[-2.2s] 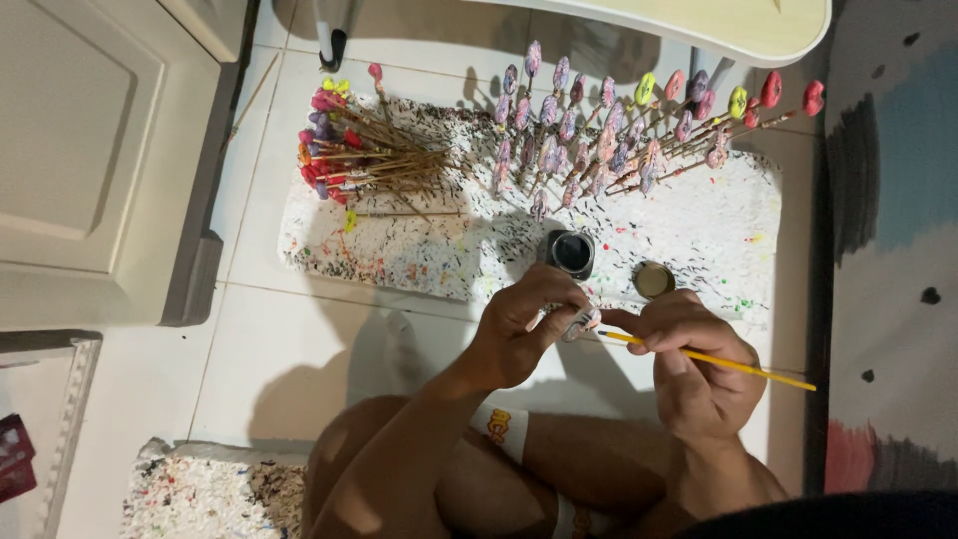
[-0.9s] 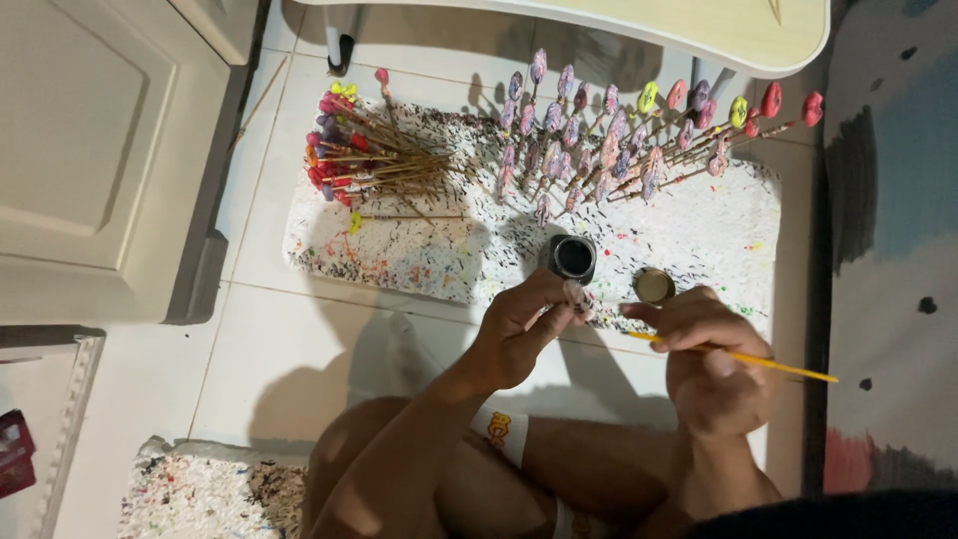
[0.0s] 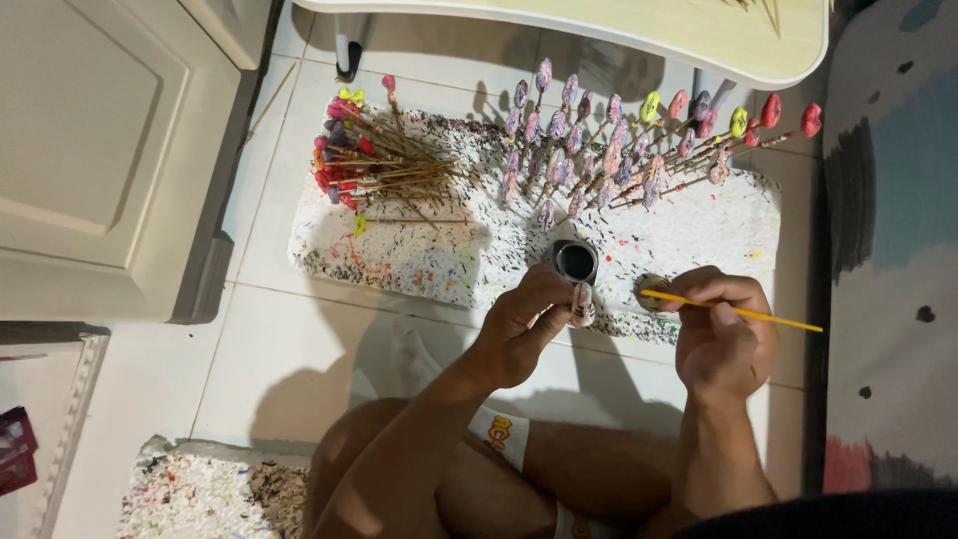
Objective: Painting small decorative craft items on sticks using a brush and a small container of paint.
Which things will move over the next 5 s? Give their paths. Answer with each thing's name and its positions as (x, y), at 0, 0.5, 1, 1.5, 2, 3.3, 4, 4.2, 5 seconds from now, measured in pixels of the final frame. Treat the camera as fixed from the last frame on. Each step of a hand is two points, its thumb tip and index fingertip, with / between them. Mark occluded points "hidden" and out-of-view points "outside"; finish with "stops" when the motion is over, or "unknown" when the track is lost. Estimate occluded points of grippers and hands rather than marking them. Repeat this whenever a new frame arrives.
yellow paintbrush: (728, 310) (626, 260) (619, 262) (700, 285) (717, 369) (709, 377) (704, 381) (703, 380) (630, 261)
pale pink craft ornament on a stick: (582, 302) (556, 268) (563, 271) (577, 287) (590, 313) (595, 317) (594, 316) (593, 313) (569, 284)
left hand: (568, 307)/(581, 319) (544, 292)/(564, 299) (549, 293)/(570, 300) (564, 303)/(576, 320) (570, 325)/(584, 319) (584, 332)/(596, 318) (582, 330)/(593, 318) (578, 327)/(589, 335) (558, 301)/(572, 322)
right hand: (717, 311)/(695, 300) (615, 262)/(608, 258) (608, 268)/(601, 260) (688, 274)/(678, 277) (665, 355)/(658, 350) (654, 351)/(650, 348) (647, 352)/(643, 353) (649, 359)/(640, 355) (620, 263)/(613, 263)

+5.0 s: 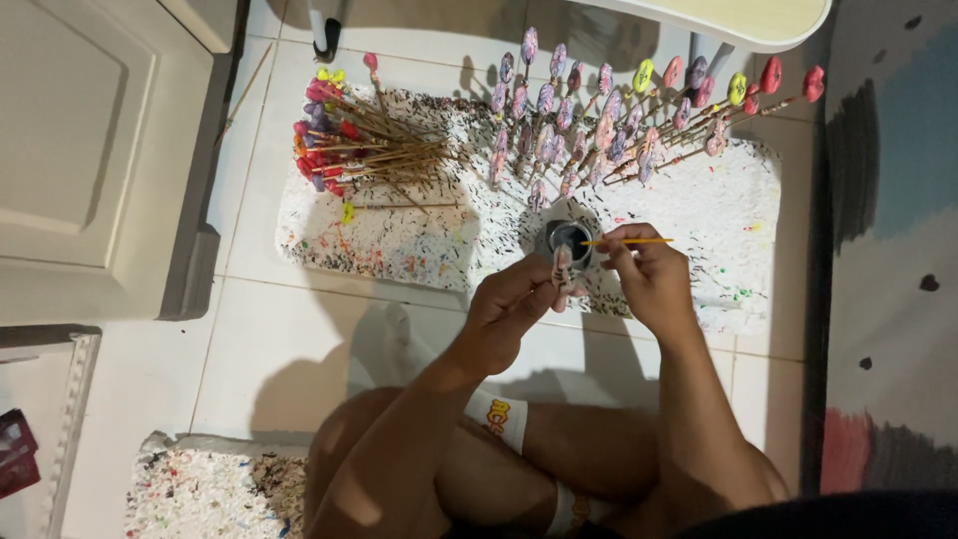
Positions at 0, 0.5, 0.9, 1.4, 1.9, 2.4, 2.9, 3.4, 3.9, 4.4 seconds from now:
yellow paintbrush: (626, 241) (610, 242) (671, 251) (710, 342) (702, 348) (701, 348) (701, 349) (713, 355) (675, 259) (614, 241)
pale pink craft ornament on a stick: (561, 268) (557, 264) (566, 273) (589, 295) (589, 298) (588, 301) (589, 299) (590, 298) (581, 285) (553, 256)
left hand: (551, 286)/(565, 307) (545, 285)/(564, 298) (554, 293)/(567, 312) (568, 305)/(577, 326) (566, 315)/(585, 309) (567, 317)/(579, 321) (567, 316)/(580, 320) (565, 313)/(580, 314) (565, 303)/(573, 327) (543, 280)/(566, 286)
right hand: (615, 244)/(608, 243) (603, 246)/(598, 242) (662, 241)/(656, 243) (656, 328)/(649, 328) (642, 333)/(639, 328) (639, 332)/(640, 330) (638, 335)/(640, 335) (674, 345)/(649, 346) (662, 254)/(651, 256) (603, 247)/(598, 243)

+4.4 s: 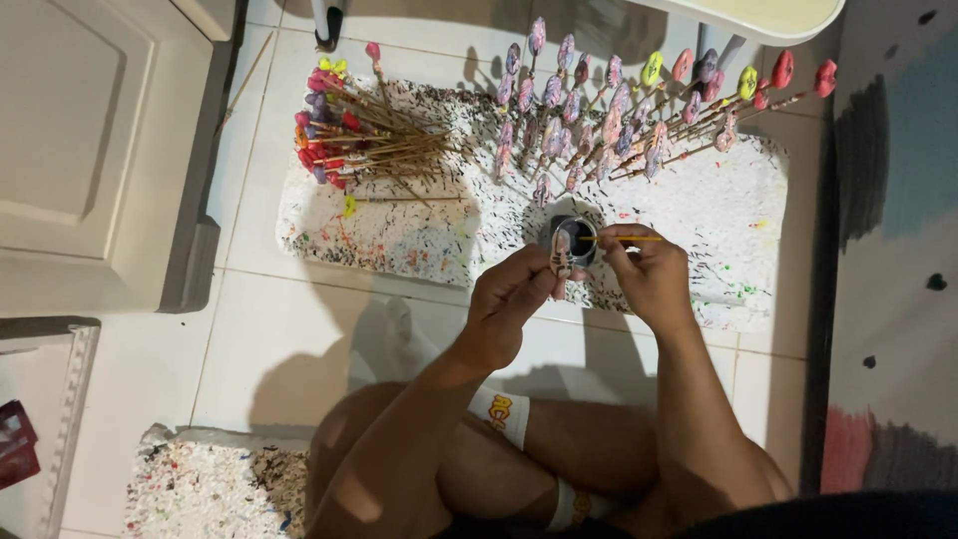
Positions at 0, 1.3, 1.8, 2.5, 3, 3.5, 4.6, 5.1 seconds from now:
yellow paintbrush: (620, 238) (699, 341) (702, 342) (715, 321) (621, 237) (644, 237) (715, 355) (712, 352)
pale pink craft ornament on a stick: (560, 253) (590, 288) (590, 286) (583, 280) (552, 244) (563, 270) (582, 330) (581, 328)
left hand: (550, 277)/(572, 283) (571, 299)/(579, 321) (569, 297)/(579, 321) (565, 293)/(579, 314) (542, 269)/(565, 280) (557, 278)/(573, 282) (584, 311)/(601, 313) (580, 309)/(602, 310)
right hand: (609, 244)/(604, 240) (646, 319)/(638, 319) (645, 320)/(638, 323) (704, 316)/(662, 299) (613, 241)/(606, 237) (636, 231)/(626, 232) (657, 346)/(647, 345) (653, 337)/(641, 339)

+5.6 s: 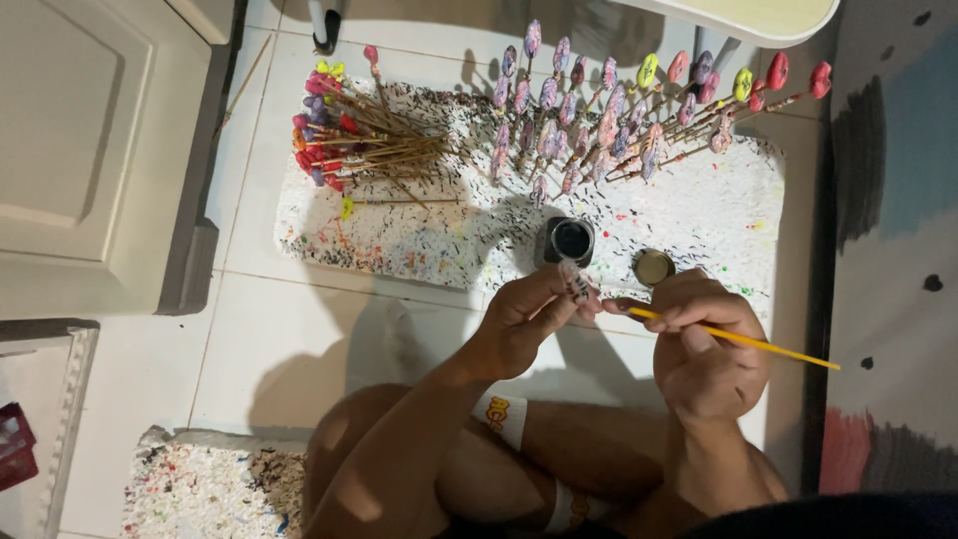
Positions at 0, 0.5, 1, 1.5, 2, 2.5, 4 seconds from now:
yellow paintbrush: (728, 335) (730, 339) (704, 346) (691, 342) (748, 338) (653, 248) (725, 338)
pale pink craft ornament on a stick: (575, 283) (583, 279) (585, 276) (588, 273) (581, 288) (575, 283) (588, 302)
left hand: (570, 300)/(590, 316) (570, 299)/(582, 323) (572, 299)/(580, 325) (572, 298)/(579, 326) (570, 304)/(585, 301) (557, 288)/(568, 302) (568, 317)/(580, 316)
right hand: (686, 321)/(672, 324) (701, 338)/(672, 324) (659, 325)/(649, 320) (643, 316)/(633, 316) (740, 342)/(700, 320) (640, 246)/(629, 246) (681, 338)/(672, 319)

